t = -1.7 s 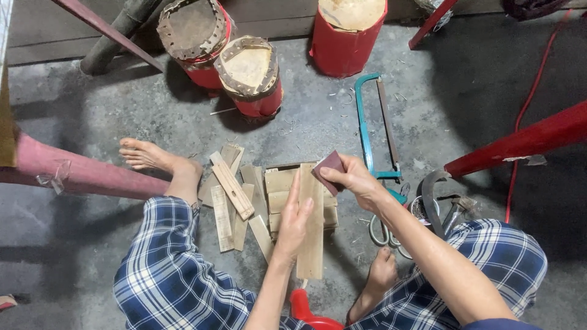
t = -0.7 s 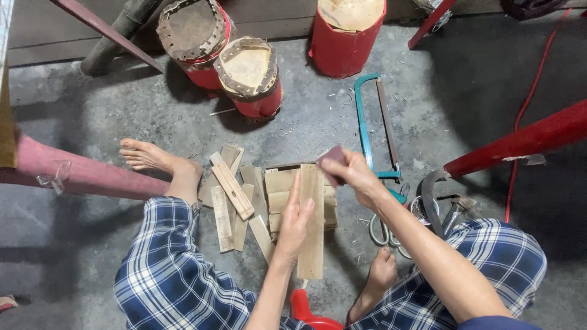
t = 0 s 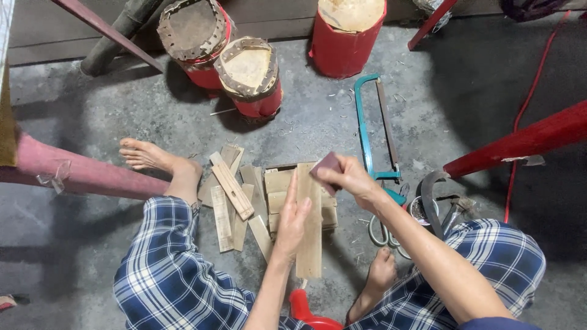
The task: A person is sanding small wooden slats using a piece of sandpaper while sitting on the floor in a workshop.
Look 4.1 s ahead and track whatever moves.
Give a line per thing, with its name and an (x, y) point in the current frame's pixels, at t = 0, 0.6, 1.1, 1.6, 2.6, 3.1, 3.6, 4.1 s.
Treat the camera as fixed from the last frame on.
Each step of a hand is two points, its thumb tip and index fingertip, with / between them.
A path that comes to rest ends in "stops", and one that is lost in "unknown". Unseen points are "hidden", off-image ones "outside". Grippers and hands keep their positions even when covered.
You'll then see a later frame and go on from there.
flat light wooden slat: (311, 221) (299, 213) (312, 221) (314, 223) (314, 223) (315, 223) (315, 222) (308, 225)
folded maroon sandpaper: (327, 171) (316, 205) (331, 163) (335, 162) (331, 165) stops
left hand: (310, 202)/(295, 171) (289, 189)/(278, 166) (305, 196)/(298, 171) (311, 200)/(302, 175) (311, 201)/(302, 174) (312, 202)/(302, 174) (307, 198)/(300, 173) (302, 195)/(303, 176)
right hand: (313, 174)/(322, 175) (306, 216)/(311, 211) (321, 163)/(326, 167) (325, 157)/(330, 164) (321, 162)/(326, 167) (323, 162)/(328, 166) (323, 162)/(328, 166) (316, 165)/(323, 170)

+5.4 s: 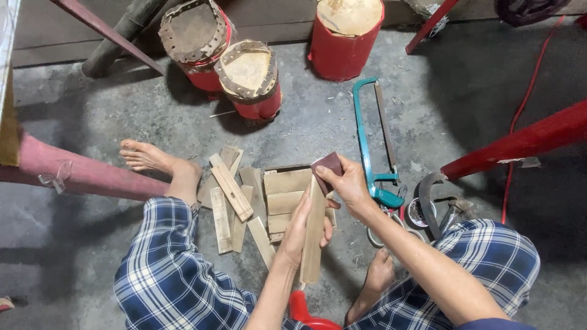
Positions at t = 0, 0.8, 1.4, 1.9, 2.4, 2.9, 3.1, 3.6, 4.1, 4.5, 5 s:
folded maroon sandpaper: (327, 170) (330, 169) (331, 169) (331, 168) (334, 164) (332, 165) (330, 166) (330, 164) (335, 160) (331, 164) (321, 174)
left hand: (308, 196)/(316, 177) (310, 197)/(315, 175) (308, 197)/(313, 176) (305, 198)/(309, 177) (306, 200)/(309, 177) (304, 199)/(309, 176) (303, 198)/(307, 175) (304, 197)/(309, 176) (309, 199)/(313, 176) (314, 201)/(312, 179) (325, 206)/(326, 196)
right hand: (312, 170)/(318, 170) (317, 165)/(323, 169) (317, 167)/(324, 168) (321, 162)/(326, 164) (324, 160)/(328, 162) (321, 160)/(326, 162) (319, 161)/(325, 163) (319, 160)/(324, 161) (326, 155)/(331, 153) (320, 160)/(323, 159) (307, 176)/(313, 172)

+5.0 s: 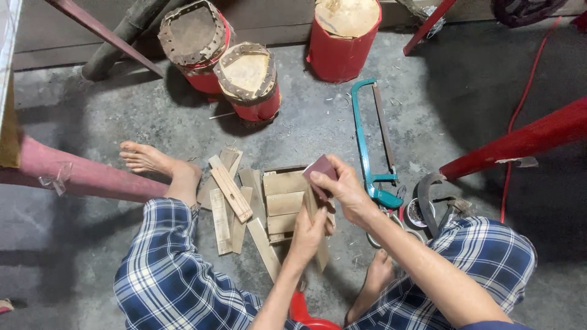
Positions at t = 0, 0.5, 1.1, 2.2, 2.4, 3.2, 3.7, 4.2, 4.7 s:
folded maroon sandpaper: (320, 174) (315, 183) (312, 187) (313, 186) (318, 179) (321, 175) (320, 175) (316, 182) (313, 189)
left hand: (324, 206)/(325, 197) (320, 210)/(322, 198) (320, 208)/(323, 202) (321, 208)/(322, 205) (322, 212)/(324, 212) (322, 206)/(326, 207) (323, 208)/(327, 208) (320, 209)/(322, 207) (319, 213)/(320, 200)
right hand: (306, 176)/(312, 173) (300, 183)/(308, 180) (298, 185)/(305, 183) (301, 183)/(308, 179) (302, 179)/(309, 175) (309, 174)/(315, 175) (311, 173)/(315, 172) (300, 183)/(306, 182) (298, 188)/(306, 187)

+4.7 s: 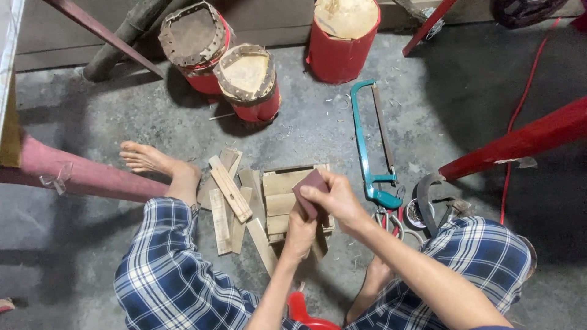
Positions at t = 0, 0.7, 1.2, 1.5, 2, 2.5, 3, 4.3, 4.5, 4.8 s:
flat light wooden slat: (314, 225) (311, 225) (313, 226) (313, 227) (313, 227) (310, 209) (310, 216) (317, 230) stops
folded maroon sandpaper: (311, 190) (319, 175) (311, 188) (311, 187) (309, 191) (336, 170) (337, 174) (309, 194) (313, 189) (307, 194)
left hand: (318, 215)/(319, 201) (324, 208)/(330, 216) (317, 214)/(320, 198) (320, 216)/(320, 202) (319, 216)/(320, 207) (327, 210)/(319, 181) (316, 201)/(316, 196) (311, 215)/(315, 203) (311, 213)/(316, 199) (310, 216)/(315, 209)
right hand: (297, 189)/(304, 188) (307, 175)/(312, 176) (298, 187)/(306, 187) (296, 188)/(303, 185) (295, 194)/(301, 190) (327, 160)/(332, 166) (329, 162)/(335, 172) (294, 197)/(302, 192) (299, 191)/(304, 185) (292, 196)/(300, 187)

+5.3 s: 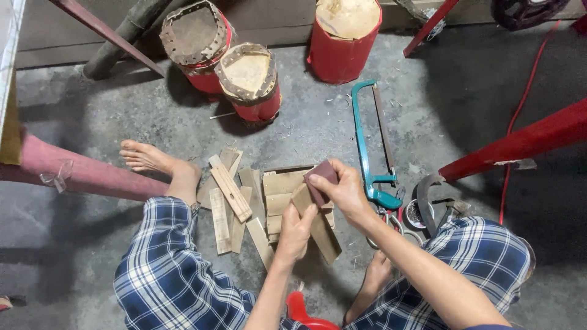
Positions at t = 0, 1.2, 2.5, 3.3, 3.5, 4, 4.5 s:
folded maroon sandpaper: (320, 181) (331, 168) (336, 162) (333, 164) (328, 168) (323, 176) (328, 170)
right hand: (306, 180)/(313, 177) (320, 163)/(327, 163) (329, 155)/(335, 160) (324, 156)/(331, 160) (316, 162)/(323, 165) (314, 168)/(321, 172) (318, 158)/(324, 165)

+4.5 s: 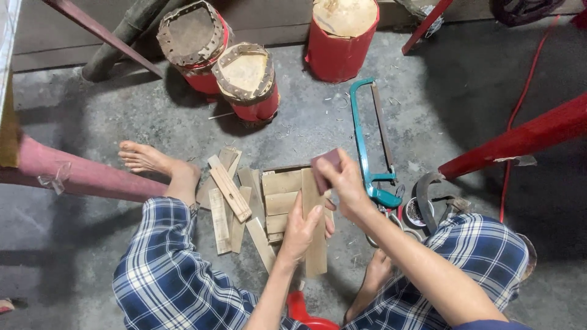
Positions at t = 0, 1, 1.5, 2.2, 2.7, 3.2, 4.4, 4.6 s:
flat light wooden slat: (315, 222) (314, 224) (283, 190) (322, 213) (321, 190) (321, 184) (297, 183) (252, 186)
folded maroon sandpaper: (327, 169) (328, 163) (324, 194) (351, 180) (345, 165) (342, 159) (355, 164) (313, 196)
left hand: (318, 203)/(316, 186) (321, 205)/(323, 197) (276, 190)/(275, 175) (311, 206)/(326, 198) (295, 196)/(301, 175) (303, 196)/(309, 176) (297, 198)/(291, 182) (265, 205)/(253, 191)
right hand: (317, 157)/(323, 164) (317, 154)/(325, 157) (313, 202)/(315, 194) (345, 191)/(349, 184) (334, 164)/(349, 163) (332, 157)/(344, 162) (354, 161)/(358, 163) (308, 196)/(316, 190)

